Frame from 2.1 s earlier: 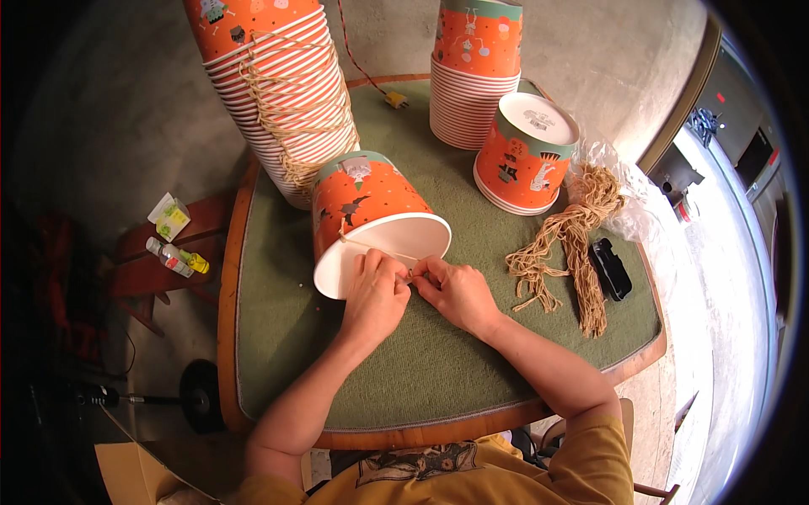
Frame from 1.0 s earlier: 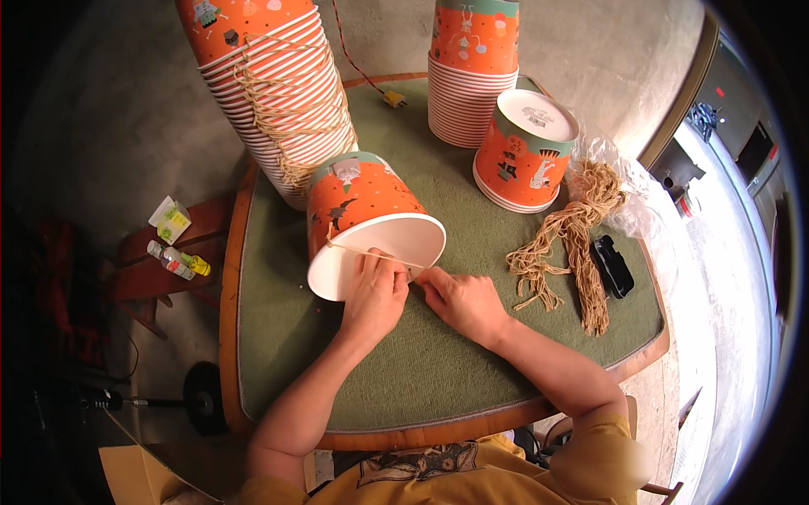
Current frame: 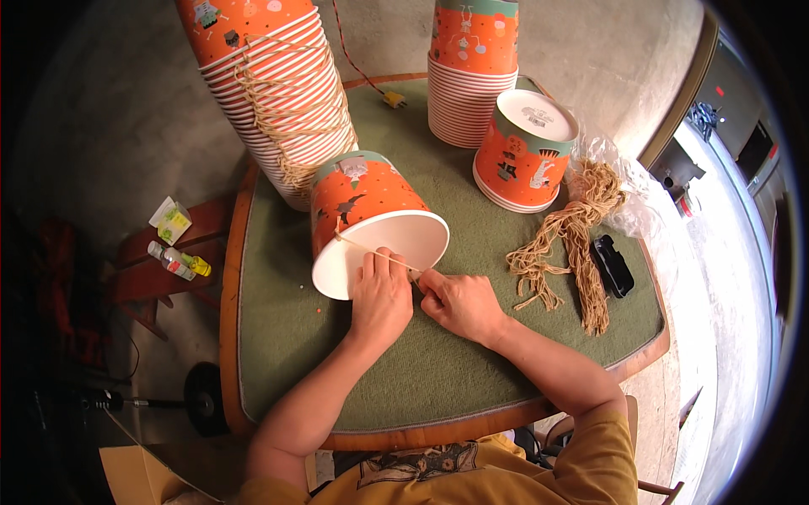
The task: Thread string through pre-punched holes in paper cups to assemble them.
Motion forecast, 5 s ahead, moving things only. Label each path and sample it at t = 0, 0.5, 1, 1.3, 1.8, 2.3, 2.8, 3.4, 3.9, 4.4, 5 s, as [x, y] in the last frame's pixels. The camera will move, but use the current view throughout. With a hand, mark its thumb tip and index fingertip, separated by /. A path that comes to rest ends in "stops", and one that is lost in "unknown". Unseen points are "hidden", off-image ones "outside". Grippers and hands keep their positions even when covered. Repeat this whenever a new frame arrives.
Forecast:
orange paper cup: [375, 223] [375, 223] [374, 223] [374, 225] [354, 213] [353, 213] [357, 209] [354, 209] [373, 235] [370, 269] [360, 230]
tan twine string: [377, 254] [375, 255] [380, 258] [382, 261] [378, 236] [383, 205] [381, 202] [382, 200] [394, 186] hidden hidden
left hand: [402, 278]/[396, 262] [401, 276]/[396, 263] [404, 278]/[398, 264] [404, 279]/[397, 265] [365, 271]/[366, 258] [352, 273]/[354, 264] [360, 286]/[358, 278] [357, 283]/[355, 266] [323, 287]/[312, 261] [343, 286]/[320, 238] [372, 302]/[302, 239]
right hand: [433, 298]/[432, 289] [428, 300]/[429, 291] [426, 299]/[428, 292] [427, 298]/[428, 292] [411, 288]/[406, 288] [399, 272]/[395, 254] [392, 281]/[388, 262] [395, 274]/[384, 255] [431, 226]/[431, 215] [435, 212]/[438, 224] [430, 217]/[425, 209]

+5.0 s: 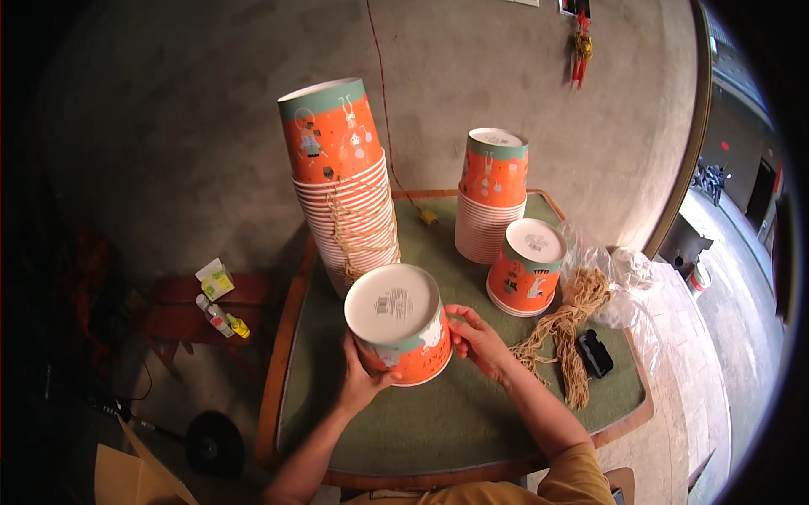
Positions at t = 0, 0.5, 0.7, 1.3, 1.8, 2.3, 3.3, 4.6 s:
orange paper cup: [398, 324] [403, 313] [402, 311] [399, 312] [336, 322] stops
orange paper cup: [527, 265] [527, 265] [527, 265] [527, 265] [527, 265] [527, 265] [525, 265] [489, 262]
tan twine string: hidden [455, 322] [457, 324] [435, 364] [385, 362] stops
left hand: [401, 378]/[350, 325] [397, 346]/[356, 310] [395, 341]/[355, 309] [397, 347]/[355, 312] [347, 364]/[294, 325] [334, 360]/[299, 335] [478, 292]/[483, 292] [470, 301]/[467, 283]
right hand: [451, 319]/[447, 312] [467, 317]/[455, 309] [468, 315]/[454, 311] [464, 330]/[444, 330] [446, 348]/[437, 343] [533, 275]/[546, 250] [541, 271]/[546, 262] [567, 277]/[566, 269]

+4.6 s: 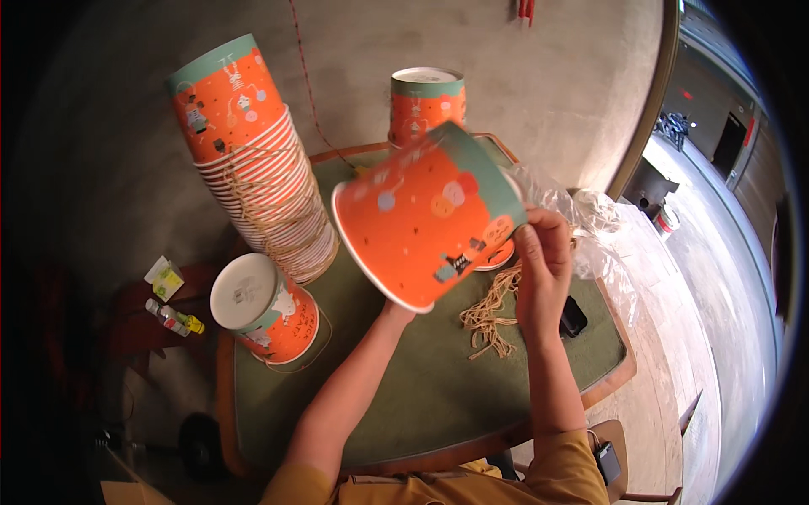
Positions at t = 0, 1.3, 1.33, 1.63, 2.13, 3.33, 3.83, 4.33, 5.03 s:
orange paper cup: [427, 217] [394, 272] [394, 272] [394, 273] [395, 272] [392, 278] [390, 277] [385, 283] [384, 251]
left hand: [417, 261]/[412, 241] [381, 324]/[375, 309] [382, 324]/[376, 309] [366, 322]/[369, 316] [367, 320]/[372, 314] [363, 322]/[362, 312] [359, 323]/[362, 314] [348, 322]/[356, 324] [308, 261]/[324, 242]
right hand: [523, 229]/[521, 219] [437, 303]/[443, 292] [437, 304]/[443, 293] [430, 313]/[435, 298] [433, 307]/[442, 297] [427, 329]/[426, 305] [424, 324]/[431, 303] [421, 334]/[424, 311] [471, 234]/[438, 219]

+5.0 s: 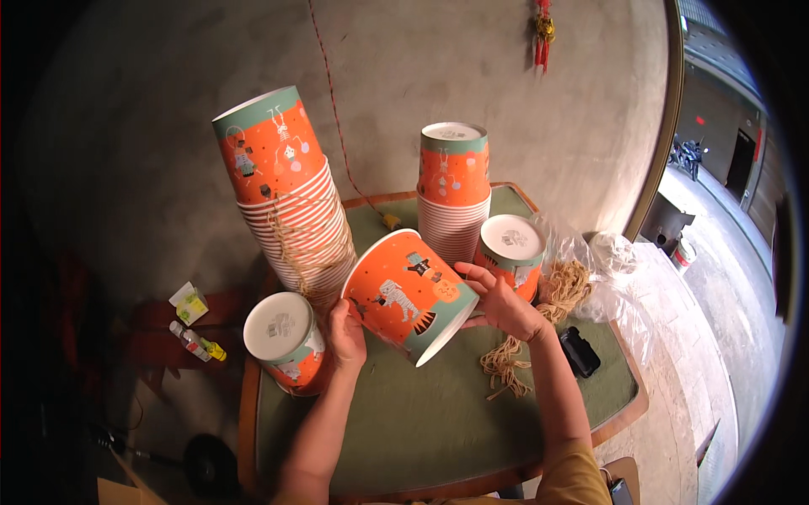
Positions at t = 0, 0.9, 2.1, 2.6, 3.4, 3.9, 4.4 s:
orange paper cup: [408, 297] [409, 309] [407, 313] [396, 305] [418, 309] [416, 299] [418, 295]
left hand: [336, 302]/[352, 286] [342, 291]/[352, 292] [352, 303]/[375, 285] [359, 310]/[373, 297] [334, 304]/[357, 285] [393, 309]/[373, 280] [369, 301]/[377, 306]
right hand: [487, 282]/[457, 267] [454, 285]/[442, 276] [455, 281]/[443, 277] [448, 294]/[441, 276] [448, 295]/[449, 265] [424, 328]/[451, 257] [437, 305]/[451, 261]

